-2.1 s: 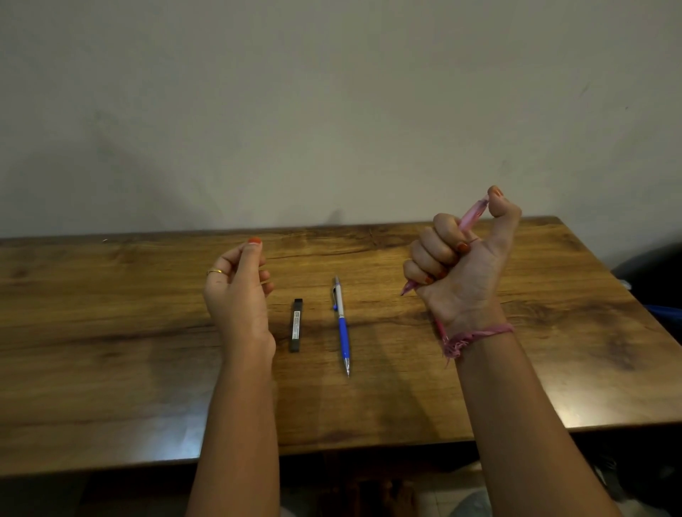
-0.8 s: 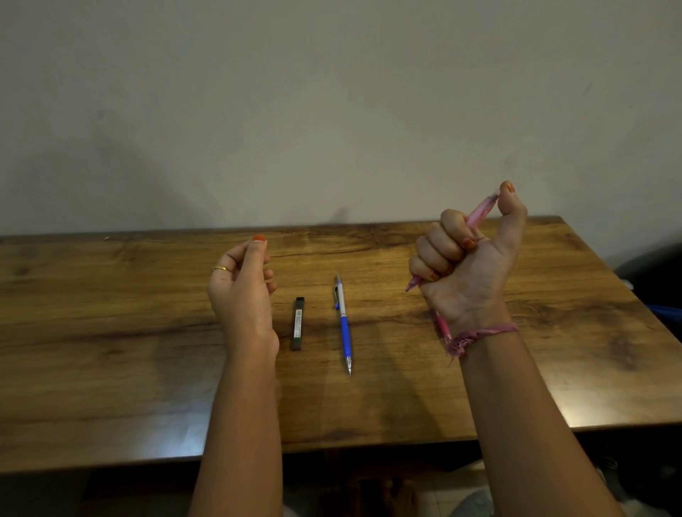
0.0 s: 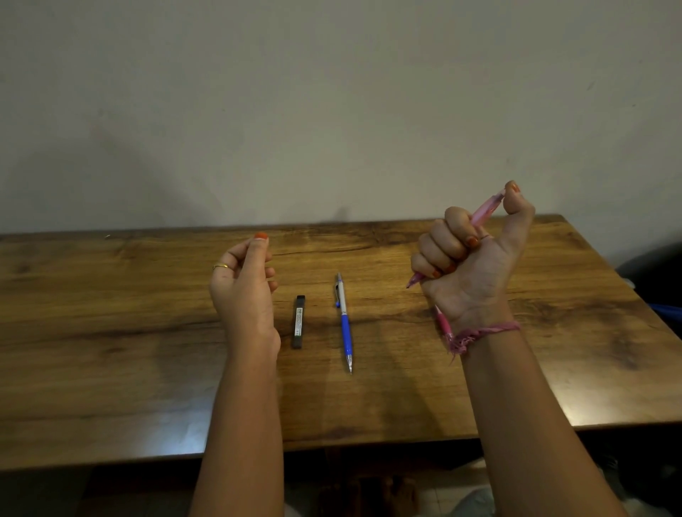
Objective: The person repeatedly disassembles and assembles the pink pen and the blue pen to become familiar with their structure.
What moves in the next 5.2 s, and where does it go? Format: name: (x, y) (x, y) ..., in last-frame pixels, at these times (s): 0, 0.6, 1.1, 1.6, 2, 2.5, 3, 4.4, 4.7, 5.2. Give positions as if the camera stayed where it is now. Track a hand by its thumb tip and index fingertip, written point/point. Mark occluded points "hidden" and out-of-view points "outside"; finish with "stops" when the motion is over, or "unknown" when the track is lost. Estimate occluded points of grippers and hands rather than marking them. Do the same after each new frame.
pink mechanical pencil: (456, 239) (456, 239) (456, 239) (460, 236) (463, 237) (464, 236) (464, 234) (445, 215) (445, 228) (450, 245)
right hand: (506, 188)/(473, 243) (507, 188)/(472, 244) (508, 189)/(473, 245) (514, 187)/(475, 242) (520, 191)/(481, 244) (520, 189)/(479, 243) (518, 190)/(479, 244) (475, 179)/(447, 189) (506, 177)/(455, 221) (499, 192)/(473, 242)

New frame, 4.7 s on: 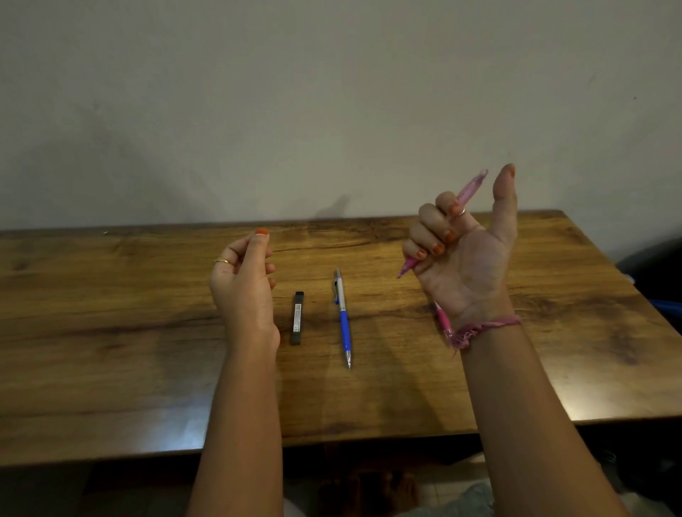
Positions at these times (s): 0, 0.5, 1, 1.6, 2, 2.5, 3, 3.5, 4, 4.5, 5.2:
pink mechanical pencil: (443, 223) (448, 241) (456, 237) (458, 237) (457, 235) (454, 239) stops
right hand: (506, 171)/(454, 215) (498, 187)/(471, 238) (509, 185)/(477, 237) (513, 186)/(479, 236) (512, 184)/(477, 236) (507, 186)/(477, 236) (500, 183)/(469, 236) stops

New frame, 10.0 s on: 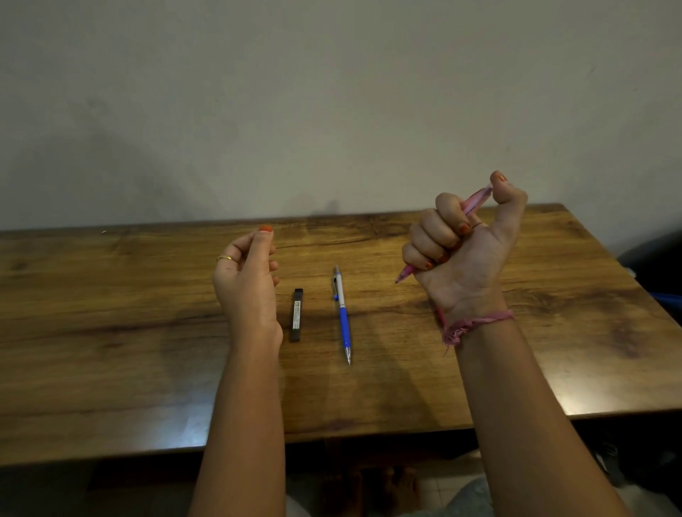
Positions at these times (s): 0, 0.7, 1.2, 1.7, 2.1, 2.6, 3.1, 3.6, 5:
pink mechanical pencil: (444, 235) (445, 234) (444, 232) (441, 234) (443, 233) (443, 231) (443, 233) (441, 236) (416, 230)
right hand: (491, 178)/(465, 233) (493, 177)/(466, 231) (493, 173)/(463, 231) (486, 174)/(461, 231) (490, 175)/(463, 231) (491, 172)/(461, 229) (489, 175)/(463, 231) (484, 177)/(460, 232) (422, 192)/(414, 204)

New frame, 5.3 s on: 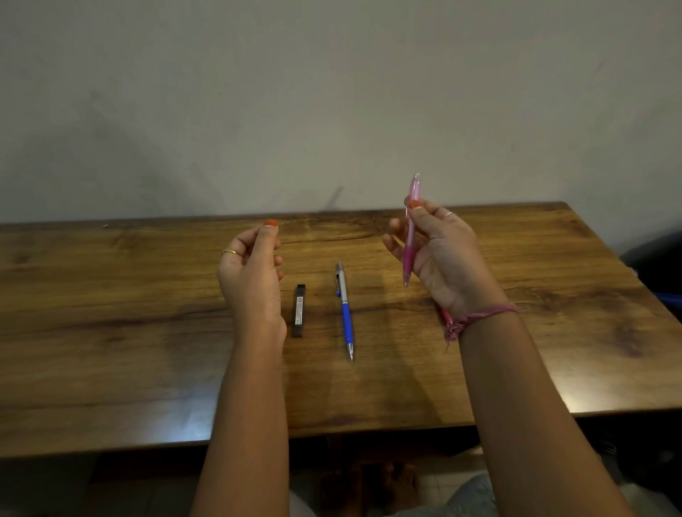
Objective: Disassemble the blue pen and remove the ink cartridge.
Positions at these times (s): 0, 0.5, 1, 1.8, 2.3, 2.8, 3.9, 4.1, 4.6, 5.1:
pink mechanical pencil: (410, 229) (406, 289) (407, 302) (407, 305) stops
blue and silver mechanical pencil: (345, 310) (345, 310) (345, 310) (352, 312) (358, 256) (373, 270) (358, 275) (358, 275) (364, 282) (373, 280)
small metal pencil cap: (340, 265) (340, 265) (340, 265) (340, 269) (374, 198) (377, 203) (375, 279) stops
small pencil eraser plug: hidden hidden hidden hidden hidden hidden (357, 217) (358, 218) (369, 225) (384, 216)
left hand: (270, 223)/(268, 228) (273, 224)/(272, 228) (272, 223)/(273, 228) (299, 232)/(300, 234) (353, 259)/(352, 248) (376, 287)/(374, 274) (367, 284)/(357, 275) (366, 286)/(358, 274) (370, 296)/(367, 282) (376, 291)/(375, 279)
right hand: (411, 206)/(404, 200) (395, 264)/(398, 268) (398, 272)/(408, 276) (335, 294)/(345, 293) (354, 232)/(354, 235) (375, 209)/(359, 210) (384, 267)/(383, 269) (384, 246)/(378, 246) (372, 229)/(367, 228) (381, 218)/(374, 222)

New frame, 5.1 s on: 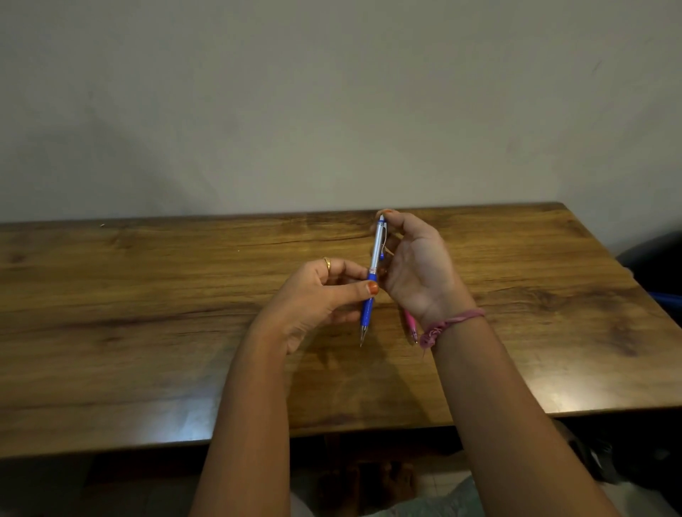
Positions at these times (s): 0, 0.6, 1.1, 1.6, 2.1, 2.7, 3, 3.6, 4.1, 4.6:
blue and silver mechanical pencil: (372, 279) (357, 289) (357, 300) stops
small pencil eraser plug: (383, 215) (380, 262) (379, 294) stops
pencil lead case: hidden hidden hidden (311, 289) (335, 269) (311, 255) (315, 249) (322, 258) (324, 260) (325, 265)
black lead case cap: hidden hidden hidden (314, 281) (346, 252) (334, 278) (329, 290) (318, 314) stops
left hand: (375, 290)/(374, 279) (366, 293)/(358, 285) (362, 287)/(351, 290) (316, 293)/(309, 287) (341, 269)/(338, 253) (320, 253)/(316, 238) (322, 248)/(320, 228) (338, 262)/(342, 233) stops
right hand: (380, 218)/(373, 222) (376, 260)/(381, 268) (378, 268)/(387, 275) (356, 255)/(359, 264) (348, 243)/(347, 247) (323, 275)/(324, 272) (313, 305)/(315, 302) (351, 258)/(341, 253) (350, 265)/(338, 255) (351, 257)/(343, 247)

